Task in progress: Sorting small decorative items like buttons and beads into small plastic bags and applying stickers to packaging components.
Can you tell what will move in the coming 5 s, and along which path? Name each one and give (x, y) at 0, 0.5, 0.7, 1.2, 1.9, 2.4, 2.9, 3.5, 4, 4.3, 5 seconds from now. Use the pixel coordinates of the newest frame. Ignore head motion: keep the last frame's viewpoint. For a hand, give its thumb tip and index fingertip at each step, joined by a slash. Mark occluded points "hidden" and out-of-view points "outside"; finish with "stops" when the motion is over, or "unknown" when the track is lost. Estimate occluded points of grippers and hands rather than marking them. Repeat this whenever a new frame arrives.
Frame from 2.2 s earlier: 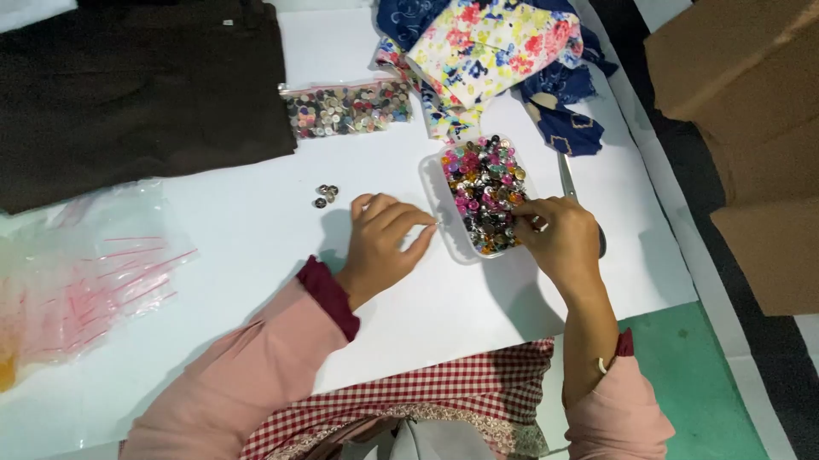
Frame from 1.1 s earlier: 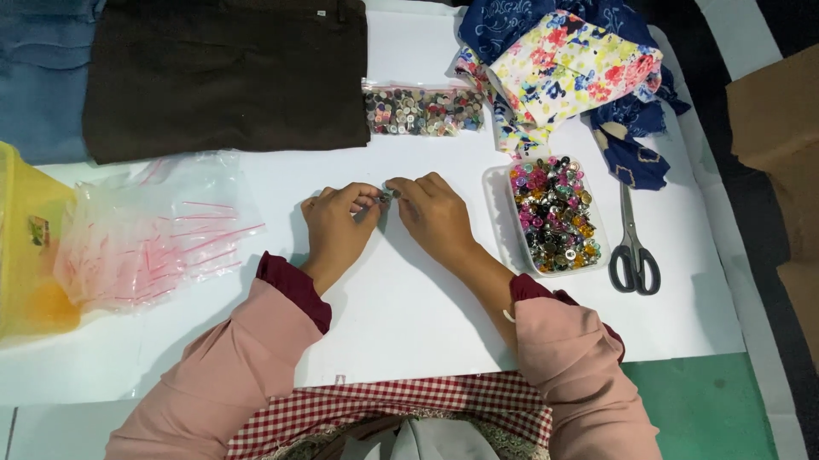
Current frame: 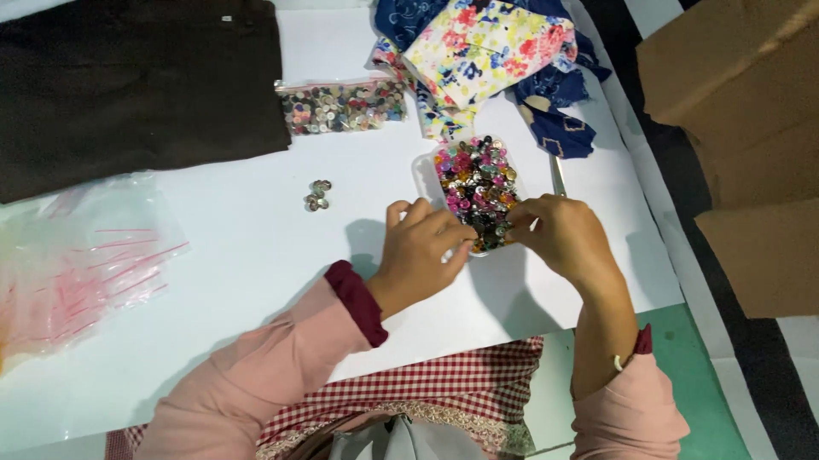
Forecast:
left hand: (468, 242)/(470, 239) (479, 228)/(479, 220) (475, 217)/(478, 211) (477, 238)/(470, 226) (473, 235)/(475, 230) (468, 222)/(477, 206) (471, 218)/(481, 208) (473, 212)/(483, 205) (471, 211)/(482, 199) (458, 212)/(467, 201) (322, 219)/(324, 200)
right hand: (511, 237)/(513, 223) (503, 229)/(501, 212) (502, 210)/(498, 198) (515, 238)/(511, 222) (508, 224)/(505, 206) (523, 221)/(516, 206) (511, 238)/(516, 237) (510, 218)/(512, 207) (491, 230)/(490, 219) (484, 227)/(487, 219) (363, 224)/(364, 218)

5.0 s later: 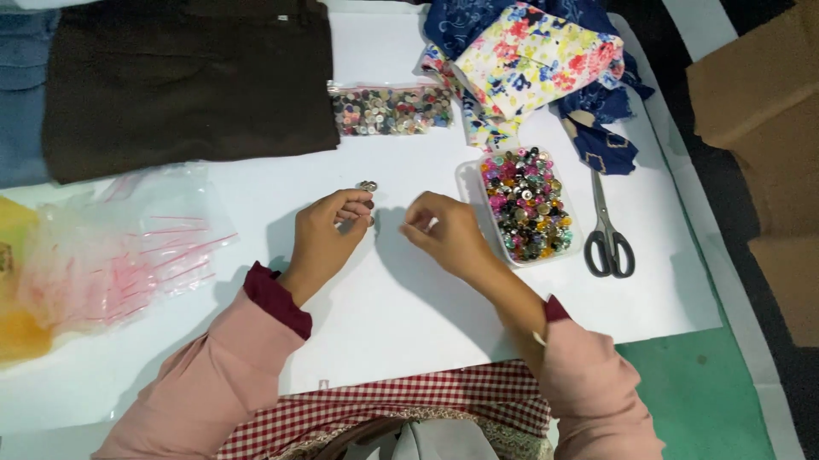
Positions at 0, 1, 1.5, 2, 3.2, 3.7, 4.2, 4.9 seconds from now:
small clear zip bag: hidden hidden (188, 240) (200, 222) (337, 183) (334, 202) (331, 194) (327, 188)
left hand: (366, 219)/(370, 201) (312, 207)/(309, 189) (190, 255)/(158, 203) (207, 243)/(189, 208) (342, 185)/(329, 191) (353, 198)/(330, 192) (351, 201)/(335, 172) (348, 192)/(330, 166)
right hand: (406, 228)/(408, 221) (327, 232)/(339, 228) (211, 253)/(182, 223) (234, 218)/(199, 199) (346, 187)/(336, 173) (351, 197)/(342, 186) (348, 181)/(343, 176) (377, 188)/(362, 180)

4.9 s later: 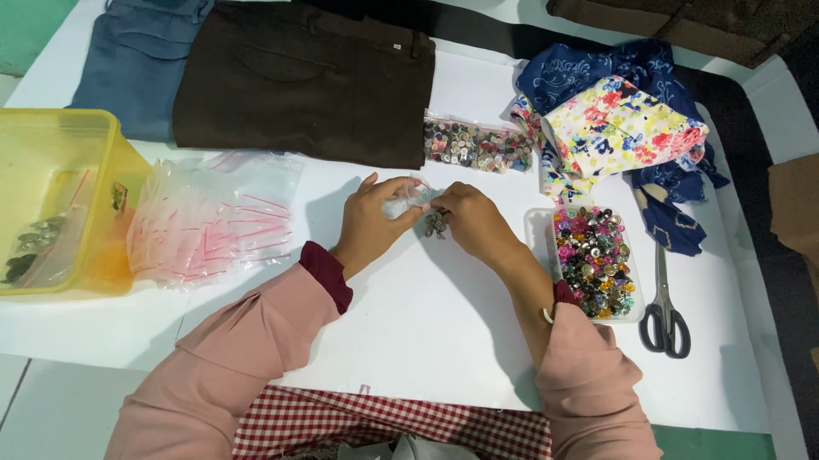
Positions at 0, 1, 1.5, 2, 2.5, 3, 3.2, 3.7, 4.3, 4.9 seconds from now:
right hand: (448, 213)/(436, 202) (426, 196)/(420, 178) (432, 208)/(421, 197) (428, 203)/(429, 187) (430, 220)/(431, 209) (440, 196)/(438, 185) (431, 185)/(433, 176) (453, 184)/(448, 178) (445, 233)/(437, 230) (436, 191)/(424, 185)

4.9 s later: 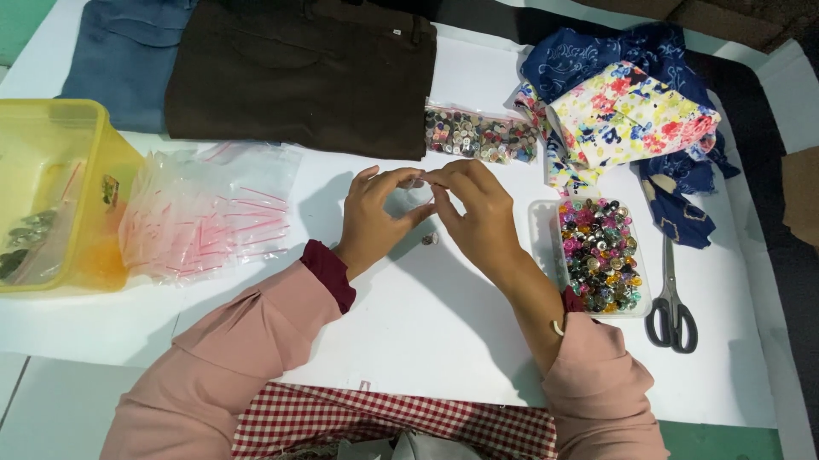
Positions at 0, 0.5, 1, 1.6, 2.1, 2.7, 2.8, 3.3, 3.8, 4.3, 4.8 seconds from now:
small clear zip bag: (408, 195) (403, 191) (402, 185) (404, 187) (410, 202) (405, 200) (390, 205) (242, 254) outside outside outside
silver button: (429, 239) (429, 239) (428, 236) (450, 198) (429, 195) hidden hidden hidden hidden hidden hidden
left hand: (438, 209)/(420, 175) (432, 200)/(416, 170) (429, 191)/(409, 164) (432, 196)/(414, 166) (440, 213)/(425, 178) (427, 205)/(422, 170) (425, 214)/(413, 170) (296, 261)/(280, 224) outside (23, 247)/(13, 246) outside/(11, 193)
right hand: (437, 183)/(425, 176) (452, 179)/(450, 168) (431, 242)/(426, 232) (452, 205)/(452, 195) (429, 200)/(433, 186) (412, 204)/(415, 198) (406, 204)/(410, 199) (273, 223)/(251, 185) (40, 212)/(10, 211) (93, 226)/(110, 234) (82, 177)/(37, 180)

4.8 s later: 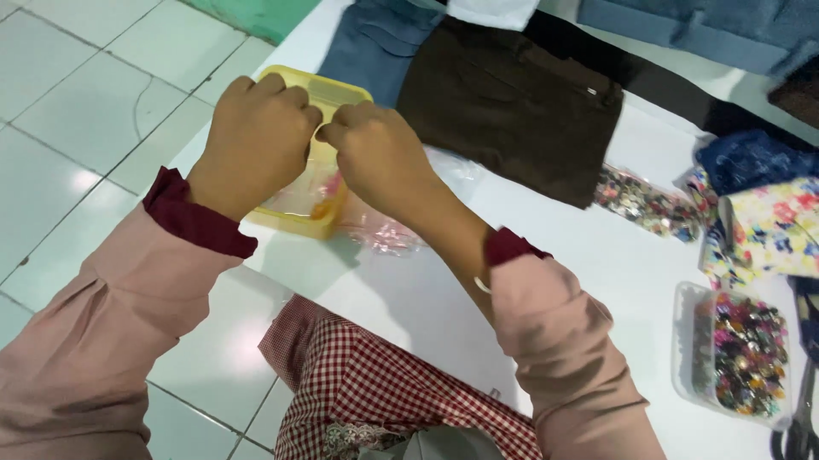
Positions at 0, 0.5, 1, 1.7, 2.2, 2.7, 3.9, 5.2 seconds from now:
small clear zip bag: (317, 174) (340, 189) hidden hidden hidden hidden hidden hidden
dark brown button: hidden hidden hidden hidden (699, 312) (582, 252) stops
dark brown button: hidden hidden hidden hidden (723, 326) (595, 256) (590, 260) (590, 260)
left hand: (284, 127)/(298, 142) (614, 240)/(616, 242) (733, 370)/(743, 354) (733, 374)/(737, 369) (688, 312)/(699, 310) (574, 254)/(579, 246) (729, 340)/(730, 334) (724, 344)/(728, 342)
right hand: (358, 146)/(325, 139) (589, 297)/(584, 281) (784, 398)/(784, 379) (757, 382)/(759, 370) (728, 339)/(741, 319) (607, 261)/(617, 234) (730, 360)/(741, 353) (774, 353)/(782, 351)

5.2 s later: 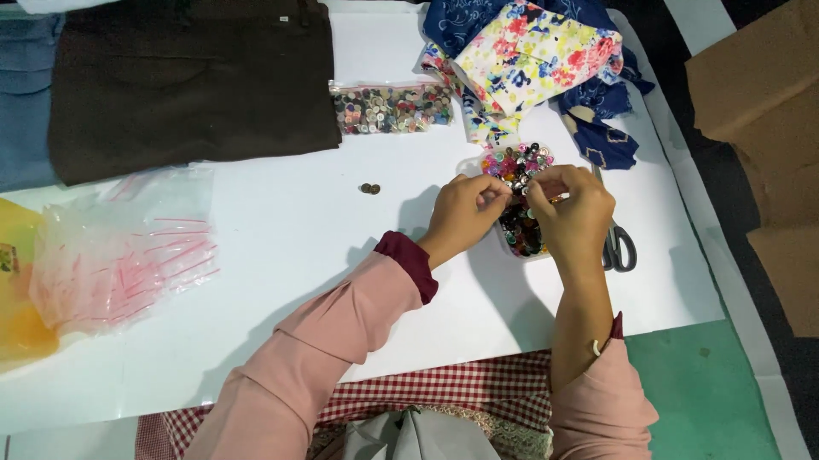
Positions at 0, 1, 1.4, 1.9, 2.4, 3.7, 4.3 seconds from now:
left hand: (504, 200)/(506, 196) (355, 201)/(355, 199) (354, 200)/(354, 191) (408, 213)/(414, 205) (501, 207)/(496, 204) (458, 229)/(464, 224) (355, 206)/(356, 201)
right hand: (534, 187)/(536, 182) (383, 191)/(380, 191) (382, 192)/(379, 189) (490, 184)/(485, 172) (554, 206)/(550, 195) (516, 242)/(514, 230) (389, 194)/(383, 190)

